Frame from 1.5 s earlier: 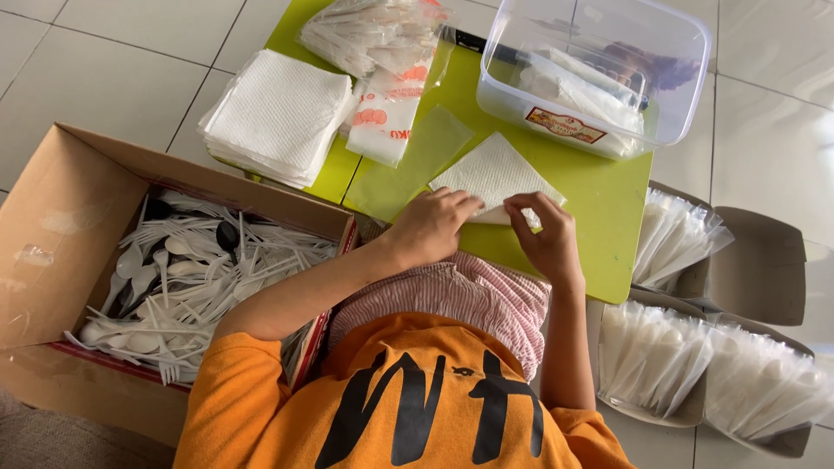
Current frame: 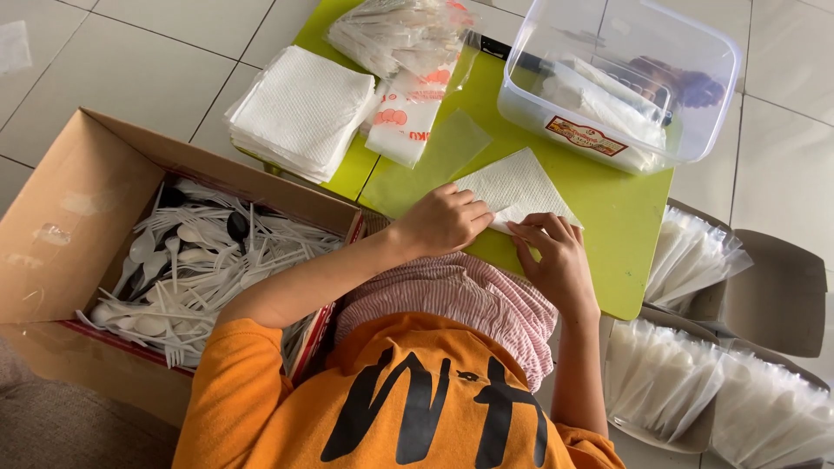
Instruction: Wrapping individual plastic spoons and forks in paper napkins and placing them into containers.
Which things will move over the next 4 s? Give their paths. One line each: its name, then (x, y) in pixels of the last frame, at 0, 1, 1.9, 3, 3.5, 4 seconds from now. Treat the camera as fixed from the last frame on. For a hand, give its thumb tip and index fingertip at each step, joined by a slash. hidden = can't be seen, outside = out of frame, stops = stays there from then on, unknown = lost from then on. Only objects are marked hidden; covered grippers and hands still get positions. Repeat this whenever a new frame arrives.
white paper napkin wrapped around plastic cutlery: (517, 198) (516, 201) (517, 210) (512, 210) (516, 207) (504, 212)
left hand: (477, 216)/(482, 215) (481, 204)/(488, 194) (468, 205)/(480, 196) (456, 210)/(468, 196) (463, 198)/(470, 185) (460, 190)/(460, 187)
right hand: (514, 239)/(512, 228) (530, 232)/(520, 226) (552, 240)/(545, 233) (560, 239)/(551, 227) (559, 235)/(554, 229) (550, 237)/(549, 230)

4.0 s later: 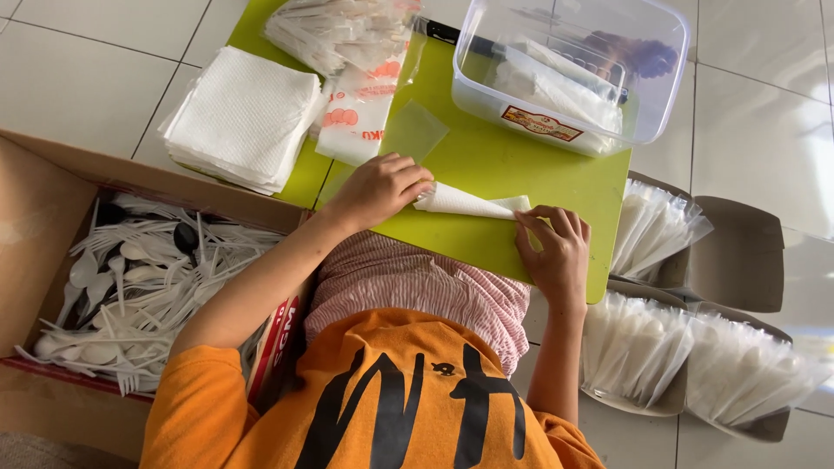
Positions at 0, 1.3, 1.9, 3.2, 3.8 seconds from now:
white paper napkin wrapped around plastic cutlery: (472, 203) (506, 196) (488, 203) (506, 217) (517, 205)
left hand: (426, 185)/(426, 182) (438, 167)/(445, 157) (438, 171)/(433, 177) (446, 194)/(453, 196) (444, 194)/(457, 179)
right hand: (519, 225)/(518, 218) (542, 227)/(555, 220) (529, 231)/(541, 223) (559, 234)/(566, 223) (568, 230)/(574, 217)

